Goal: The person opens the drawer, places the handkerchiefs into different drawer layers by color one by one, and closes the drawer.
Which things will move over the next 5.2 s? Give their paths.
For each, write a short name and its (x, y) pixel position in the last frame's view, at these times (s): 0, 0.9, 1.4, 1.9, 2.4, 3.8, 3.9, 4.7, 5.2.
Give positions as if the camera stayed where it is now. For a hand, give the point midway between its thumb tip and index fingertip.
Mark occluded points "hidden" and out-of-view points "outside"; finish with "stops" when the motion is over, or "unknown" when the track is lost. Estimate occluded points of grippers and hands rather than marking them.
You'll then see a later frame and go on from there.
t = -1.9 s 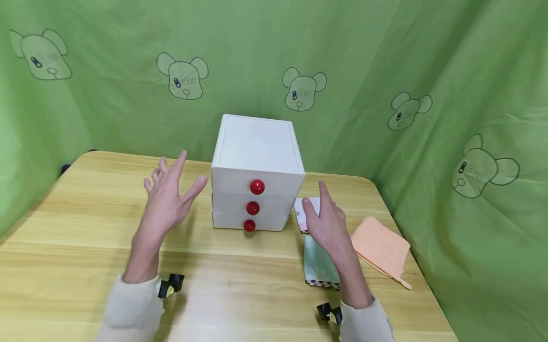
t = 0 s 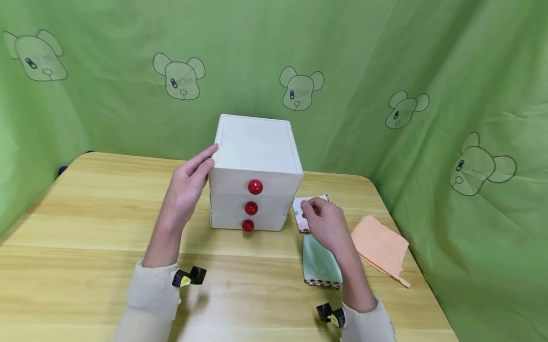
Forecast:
white drawer with red knob: (255, 181) (255, 181) (255, 181) (255, 181) (255, 181) (254, 187) (254, 188) (254, 195) (254, 201)
right hand: (315, 204) (290, 201) (275, 194) (269, 188) (266, 186) (265, 194) (265, 197) (265, 206) (265, 216)

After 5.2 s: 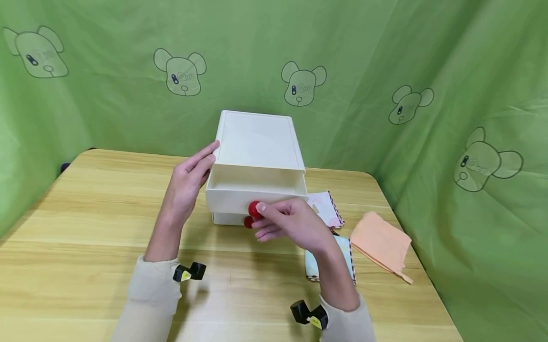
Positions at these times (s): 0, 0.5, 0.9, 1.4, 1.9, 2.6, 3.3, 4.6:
white drawer with red knob: (256, 198) (256, 201) (256, 205) (257, 212) stops
light blue handkerchief with checkered trim: (315, 263) (315, 263) (315, 263) (315, 263) (315, 263) (315, 263) (315, 263) (328, 257)
right hand: (267, 213) (268, 219) (270, 225) (270, 232) (271, 233) (325, 215) (355, 197) (354, 240)

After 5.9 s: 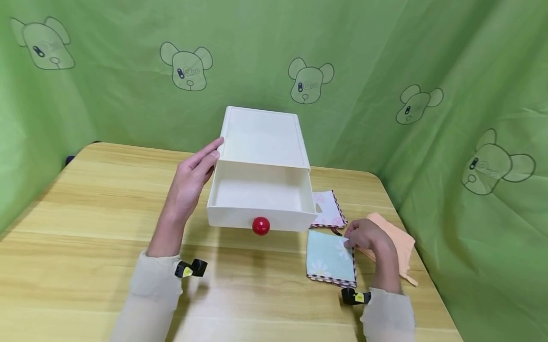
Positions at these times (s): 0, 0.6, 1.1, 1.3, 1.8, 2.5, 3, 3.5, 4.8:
light blue handkerchief with checkered trim: (330, 257) (332, 255) (331, 253) (331, 249) (335, 233) (339, 218) (347, 204) hidden (271, 176)
right hand: (358, 239) (360, 237) (358, 231) (357, 226) (360, 210) (370, 195) (380, 182) (382, 144) (315, 147)

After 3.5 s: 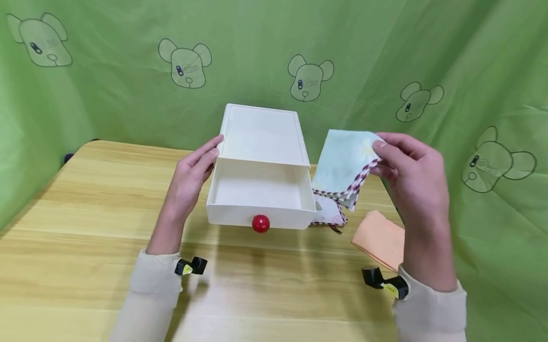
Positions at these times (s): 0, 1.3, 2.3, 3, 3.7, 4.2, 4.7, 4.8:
light blue handkerchief with checkered trim: (344, 165) (278, 173) (279, 196) (278, 193) (265, 188) (260, 186) stops
right hand: (383, 141) (315, 145) (304, 170) (312, 183) (295, 180) (293, 175) (294, 180) (290, 183)

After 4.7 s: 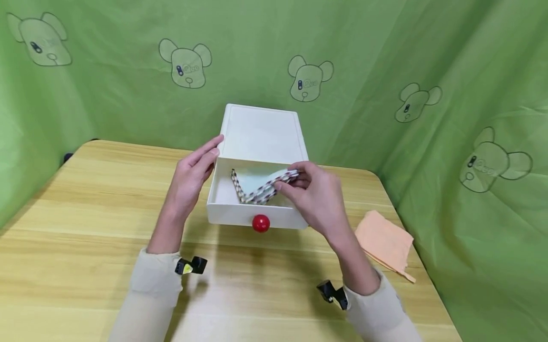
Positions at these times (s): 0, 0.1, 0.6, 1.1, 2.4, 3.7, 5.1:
white drawer with red knob: (261, 211) (261, 211) (261, 211) (261, 211) (261, 211) (261, 211) (263, 185)
right hand: (294, 180) (291, 183) (290, 187) (274, 216) (277, 194) (316, 192) (316, 171)

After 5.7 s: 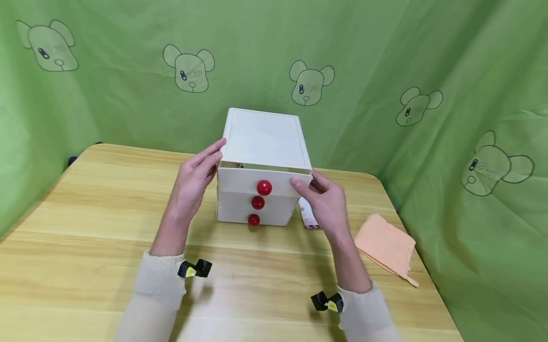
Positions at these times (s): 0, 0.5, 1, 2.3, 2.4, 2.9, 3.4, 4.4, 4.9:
right hand: (308, 174) (308, 174) (309, 173) (309, 174) (309, 174) (312, 185) (296, 208) (271, 201) (270, 203)

